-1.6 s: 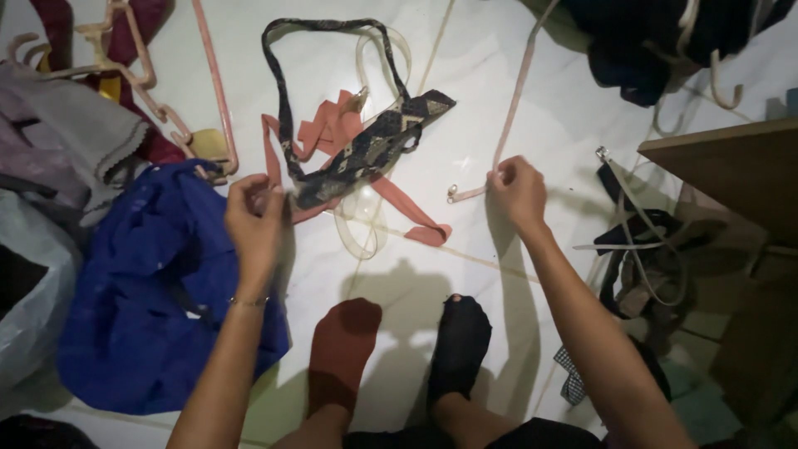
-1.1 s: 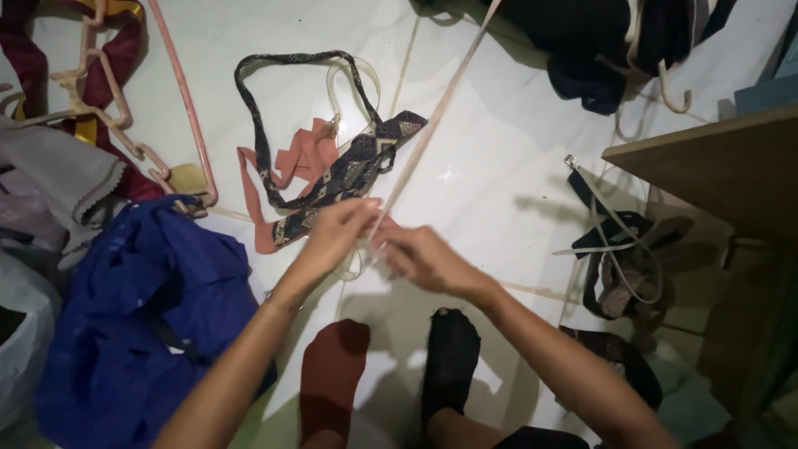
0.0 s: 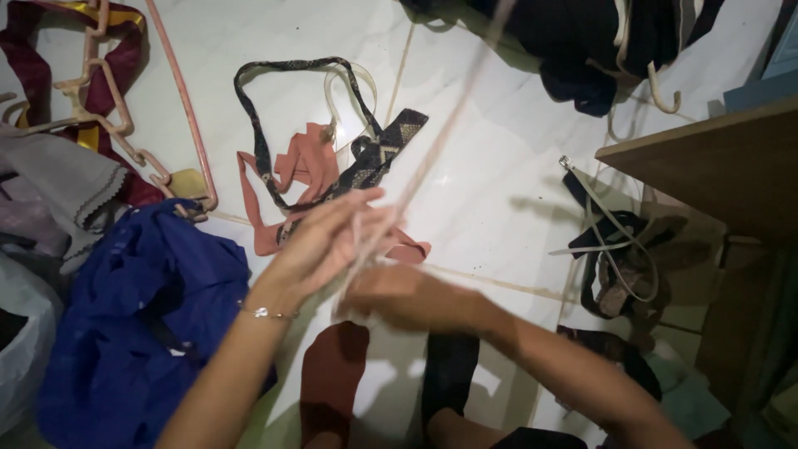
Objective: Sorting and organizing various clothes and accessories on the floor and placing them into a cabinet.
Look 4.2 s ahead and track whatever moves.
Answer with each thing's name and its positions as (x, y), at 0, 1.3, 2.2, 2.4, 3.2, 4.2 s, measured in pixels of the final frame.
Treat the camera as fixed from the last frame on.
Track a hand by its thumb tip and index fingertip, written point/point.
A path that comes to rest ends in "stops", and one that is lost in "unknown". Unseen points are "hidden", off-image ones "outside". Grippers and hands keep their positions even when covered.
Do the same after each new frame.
thin pale pink belt: (405, 200) (428, 237) (286, 157) (315, 165) (617, 159) (605, 234)
left hand: (352, 196)/(377, 194) (353, 326)/(370, 326) (218, 142)/(261, 109) (233, 140)/(307, 115) (377, 229)/(419, 227) (312, 235)/(345, 232)
right hand: (373, 304)/(347, 313) (442, 158)/(433, 156) (441, 167)/(434, 173) (428, 181)/(416, 173) (645, 156)/(663, 133) (486, 40)/(501, 10)

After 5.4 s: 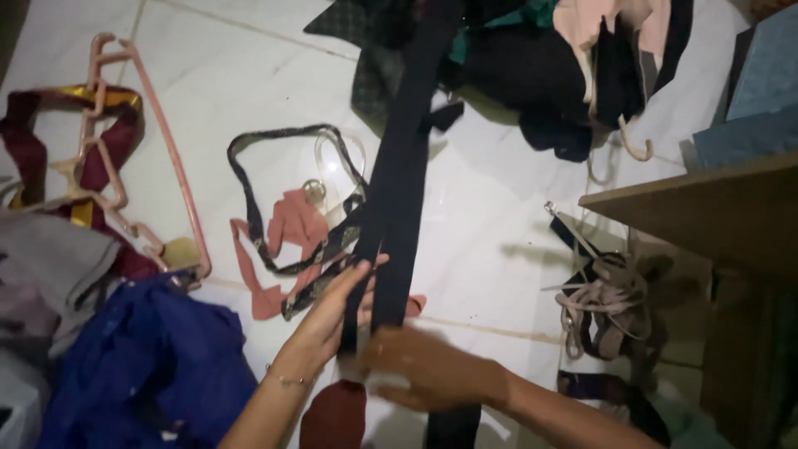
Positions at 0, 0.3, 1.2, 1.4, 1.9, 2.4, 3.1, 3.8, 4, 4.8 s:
wide black buckled belt: (401, 187) (388, 230) (417, 305) (416, 304) (410, 295) (532, 327) (409, 313) (360, 250) (402, 247) (438, 249)
left hand: (364, 265)/(387, 260) (379, 287)/(390, 294) (391, 337)/(397, 306) (390, 336)/(396, 307) (412, 354)/(411, 336) (389, 332)/(391, 328) (396, 314)/(384, 249) (303, 264)/(260, 233) (312, 287)/(289, 237) (380, 328)/(363, 269)
right hand: (378, 391)/(349, 362) (402, 287)/(401, 289) (477, 254)/(447, 219) (463, 269)/(448, 245) (398, 267)/(432, 251) (563, 275)/(564, 269) (376, 320)/(381, 296) (484, 263)/(479, 242) (522, 250)/(522, 236) (389, 313)/(387, 280)

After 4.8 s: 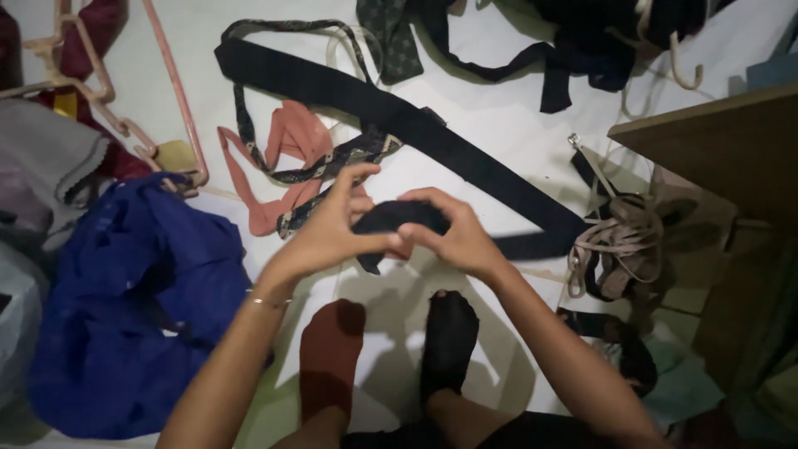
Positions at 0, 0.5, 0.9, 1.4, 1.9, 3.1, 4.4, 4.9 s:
wide black buckled belt: (461, 168) (454, 160) (457, 159) (458, 157) (443, 143) (363, 129) (282, 106) (282, 106)
left hand: (395, 242)/(381, 183) (377, 231)/(378, 189) (372, 219)/(378, 194) (369, 207)/(379, 195) (309, 167)/(311, 156) (332, 148)/(318, 100) (342, 199)/(361, 182) (327, 218)/(349, 182)
right hand: (404, 232)/(403, 200) (436, 225)/(436, 185) (441, 220)/(438, 206) (431, 240)/(453, 237) (463, 203)/(489, 139) (373, 211)/(367, 209) (400, 165)/(392, 159) (417, 188)/(409, 184)

